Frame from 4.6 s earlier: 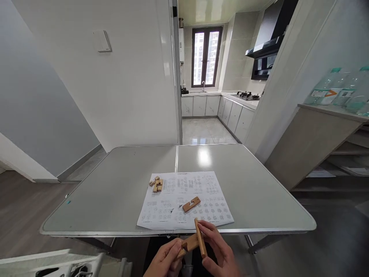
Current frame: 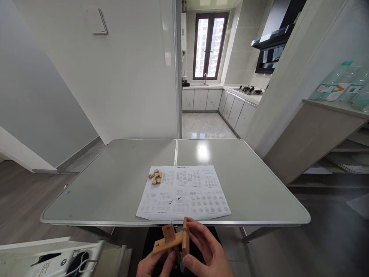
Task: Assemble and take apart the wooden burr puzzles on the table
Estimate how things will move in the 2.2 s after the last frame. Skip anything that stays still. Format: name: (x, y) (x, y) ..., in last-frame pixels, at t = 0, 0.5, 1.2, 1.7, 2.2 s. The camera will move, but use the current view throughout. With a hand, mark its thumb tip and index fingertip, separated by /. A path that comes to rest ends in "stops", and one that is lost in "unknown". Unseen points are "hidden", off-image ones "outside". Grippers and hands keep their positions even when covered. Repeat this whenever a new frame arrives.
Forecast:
right hand: (186, 259)/(187, 224) (184, 267)/(184, 228) (197, 232)/(185, 223) (194, 239)/(179, 230) (188, 248)/(177, 233)

